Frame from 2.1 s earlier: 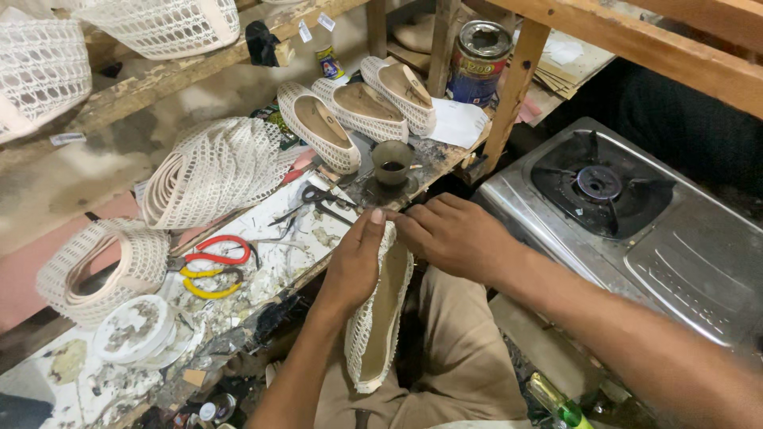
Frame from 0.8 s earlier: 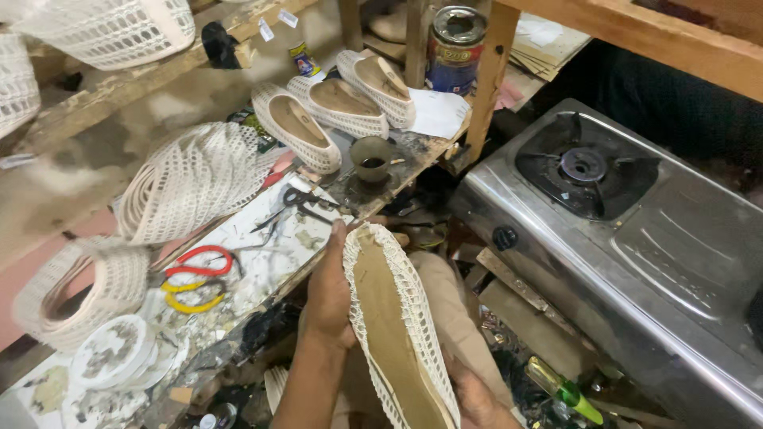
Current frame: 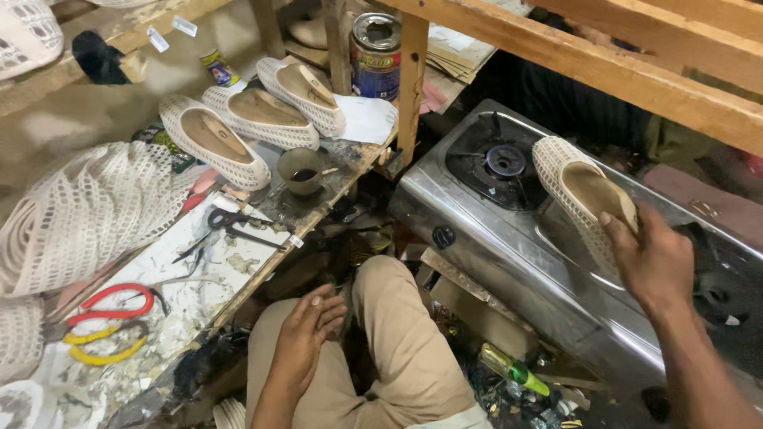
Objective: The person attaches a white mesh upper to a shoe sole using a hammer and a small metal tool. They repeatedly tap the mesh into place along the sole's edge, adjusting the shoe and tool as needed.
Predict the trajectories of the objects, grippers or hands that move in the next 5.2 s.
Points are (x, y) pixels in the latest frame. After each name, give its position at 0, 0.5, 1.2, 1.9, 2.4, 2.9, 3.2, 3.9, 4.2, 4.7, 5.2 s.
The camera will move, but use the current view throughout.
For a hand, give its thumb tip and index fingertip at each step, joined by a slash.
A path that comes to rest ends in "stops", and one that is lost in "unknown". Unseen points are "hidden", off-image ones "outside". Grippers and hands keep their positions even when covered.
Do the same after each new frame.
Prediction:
white mesh shoe on a last: (587, 205) (508, 263) (235, 312) (257, 317) (318, 384) (294, 381) (299, 359) (302, 347) (291, 352) (265, 349) (260, 343)
black metal pincers: (236, 224) (236, 224) (219, 207) (308, 313) (337, 381) (314, 376) (321, 361) (343, 370) (324, 353) (310, 247) (210, 219)
left hand: (317, 299)/(329, 289) (351, 290)/(347, 260) (251, 284)/(214, 245) (205, 276)/(234, 262) (302, 372)/(320, 335) (285, 366)/(295, 335) (287, 358)/(293, 320) (306, 349)/(301, 309) (294, 327)/(302, 306) (251, 342)/(252, 306) (274, 337)/(258, 308)
right hand: (607, 218)/(628, 210) (556, 255)/(548, 253) (239, 228)/(237, 209) (304, 327)/(304, 301) (393, 424)/(369, 384) (358, 396)/(335, 362) (327, 395)/(341, 387) (332, 388)/(330, 411) (311, 374)/(323, 398) (298, 271)/(305, 266) (237, 230)/(223, 207)

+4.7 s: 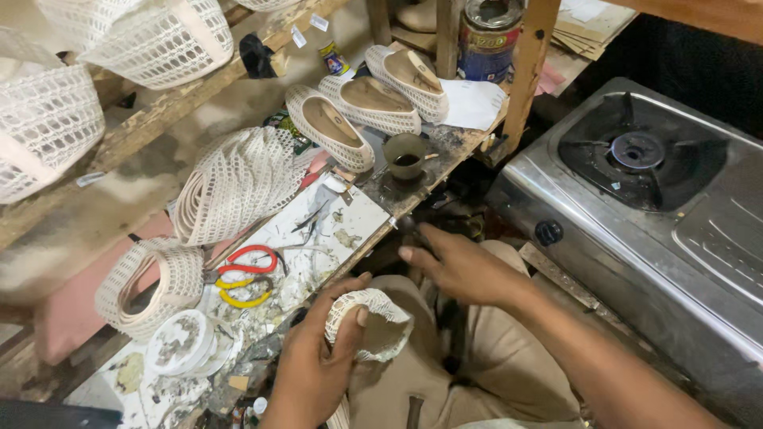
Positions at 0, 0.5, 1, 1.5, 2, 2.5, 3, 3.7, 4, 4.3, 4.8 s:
white mesh shoe on a last: (372, 324) (367, 318) (415, 287) (468, 323) (465, 320) (473, 320) (471, 327) (472, 339) (472, 338) (469, 336) (475, 344)
black metal pincers: (412, 234) (325, 202) (339, 209) stops
dark metal cobbler's hammer: (414, 414) (414, 414) (482, 359) (562, 294) (523, 232) (517, 286) (511, 279) (501, 296) (500, 304) (565, 333) (516, 310)
left hand: (361, 315)/(362, 284) (379, 314)/(367, 286) (407, 243)/(402, 232) (467, 262)/(465, 261) (470, 267)/(468, 264) (458, 248)/(465, 257) (450, 251)/(457, 264) (444, 248)/(454, 269) (440, 253)/(456, 280) (436, 258)/(454, 288) (442, 266)/(460, 296)
right hand: (403, 256)/(408, 251) (345, 212)/(334, 190) (426, 363)/(420, 370) (579, 299)/(557, 330) (526, 227)/(552, 275) (512, 270)/(521, 273) (508, 284)/(518, 303) (488, 305)/(487, 300) (503, 300)/(503, 290) (536, 327)/(530, 311) (504, 321)/(504, 311)

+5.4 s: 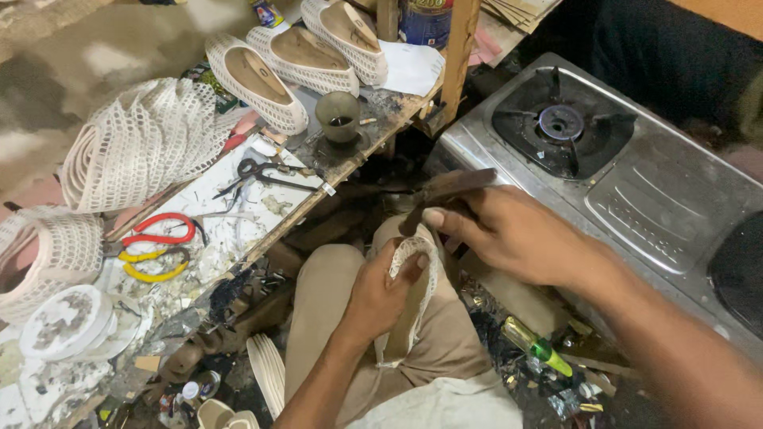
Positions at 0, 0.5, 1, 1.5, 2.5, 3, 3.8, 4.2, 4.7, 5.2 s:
white mesh shoe on a last: (408, 298) (390, 305) (372, 291) (372, 289) (356, 258) (373, 248) (550, 153) (528, 139) (385, 238) (386, 251)
dark metal cobbler's hammer: (444, 193) (546, 225) (393, 366) hidden hidden hidden hidden hidden hidden (364, 356)
left hand: (422, 259)/(420, 244) (389, 232)/(410, 255) (358, 229)/(368, 237) (274, 209)/(320, 184) (259, 193)/(304, 202) (364, 249)/(332, 214) (326, 238)/(334, 230) (379, 245)/(377, 225) (401, 240)/(365, 180) (402, 245)/(391, 206)
right hand: (429, 214)/(431, 205) (528, 244)/(517, 206) (399, 378)/(388, 328) (421, 318)/(421, 293) (421, 303)/(425, 271) (437, 275)/(415, 256) (532, 209)/(588, 174) (543, 192)/(588, 142) (389, 228)/(375, 162) (384, 227)/(367, 191)

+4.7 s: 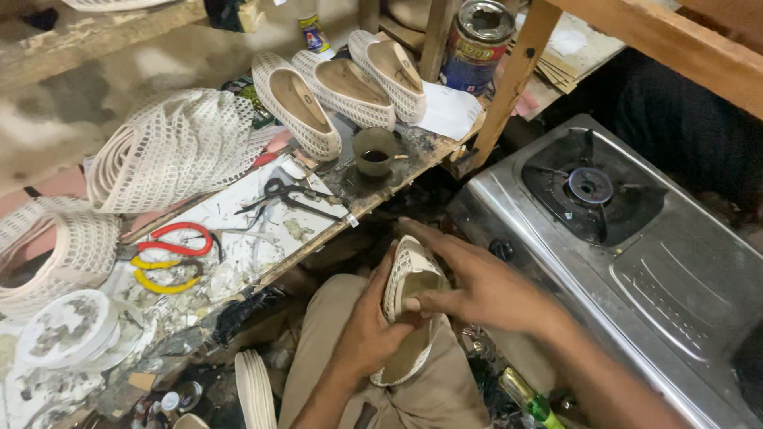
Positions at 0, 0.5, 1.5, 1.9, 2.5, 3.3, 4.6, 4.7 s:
white mesh shoe on a last: (411, 310) (411, 323) (301, 379) (315, 335) (325, 336) (309, 315) (350, 319) (346, 320)
black metal pincers: (291, 195) (291, 195) (291, 195) (291, 195) (291, 195) (299, 186) (367, 346) (361, 347)
left hand: (428, 315)/(396, 241) (428, 317)/(417, 267) (332, 371)/(340, 301) (327, 361)/(320, 294) (309, 332)/(310, 315) (301, 346)/(281, 296) (327, 382)/(327, 316) (325, 366)/(317, 312)
right hand: (419, 302)/(411, 225) (414, 300)/(399, 256) (366, 320)/(351, 305) (354, 340)/(346, 295) (333, 306)/(317, 284) (303, 202)/(323, 200) (342, 357)/(350, 372) (345, 358)/(351, 369)

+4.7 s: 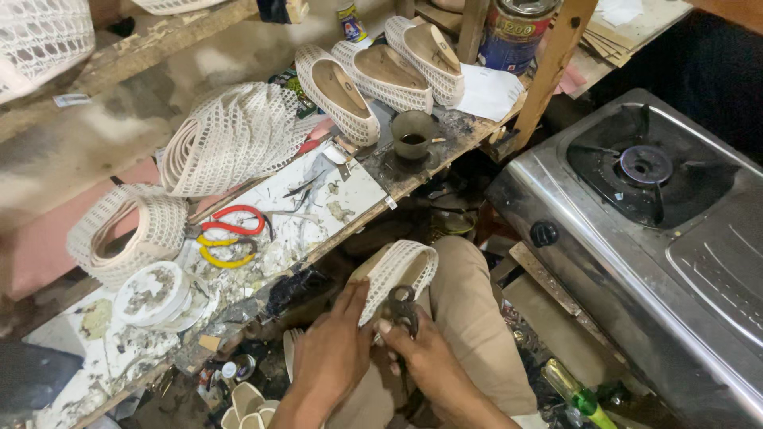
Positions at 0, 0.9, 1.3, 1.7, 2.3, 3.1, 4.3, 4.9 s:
white mesh shoe on a last: (387, 288) (365, 302) (390, 284) (388, 301) (378, 296) (397, 287) (381, 341) (373, 341)
black metal pincers: (402, 315) (384, 289) (422, 296) (429, 309) (386, 319) (451, 378) (518, 386) (518, 386)
dark metal cobbler's hammer: (409, 399) (409, 399) (409, 399) (409, 399) (409, 399) (409, 399) (457, 334) (424, 344)
left hand: (369, 328)/(361, 280) (363, 268)/(363, 251) (392, 268)/(382, 230) (406, 313)/(394, 239) (363, 330)/(351, 288) (389, 291)/(375, 255) (373, 304)/(375, 280) (344, 358)/(344, 318)
right hand: (387, 322)/(393, 333) (412, 305)/(398, 285) (443, 323)/(443, 321) (429, 330)/(433, 326) (417, 353)/(406, 333) (452, 406)/(462, 367) (446, 354)/(439, 333) (417, 362)/(414, 340)

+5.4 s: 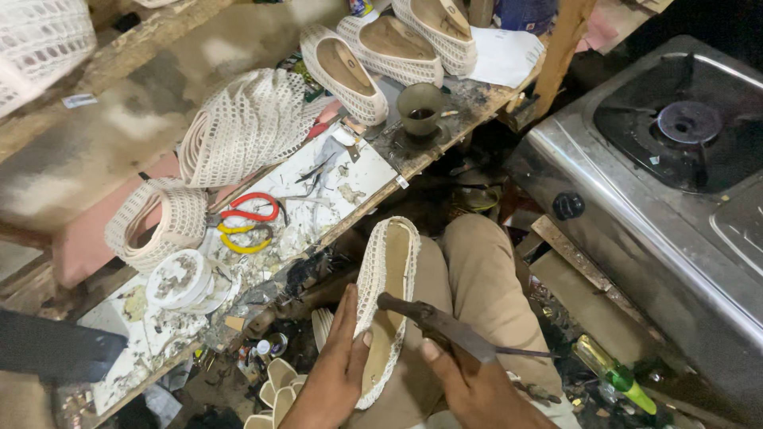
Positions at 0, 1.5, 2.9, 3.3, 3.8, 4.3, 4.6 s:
white mesh shoe on a last: (384, 310) (388, 273) (361, 299) (360, 302) (369, 298) (378, 275) (382, 274)
black metal pincers: (513, 355) (473, 338) (394, 280) (373, 302) (363, 210) (387, 279) (370, 314)
dark metal cobbler's hammer: (439, 324) (365, 385) (365, 385) (365, 385) (365, 385) (365, 385) hidden
left hand: (367, 336)/(350, 286) (371, 235)/(332, 218) (342, 283)/(338, 265) (327, 302)/(325, 286) (346, 321)/(341, 284) (358, 314)/(343, 284) (361, 328)/(343, 287)
right hand: (427, 350)/(426, 321) (458, 361)/(460, 346) (387, 298)/(395, 281) (371, 303)/(372, 286) (364, 249)/(366, 216) (400, 309)/(401, 281) (403, 329)/(401, 311)

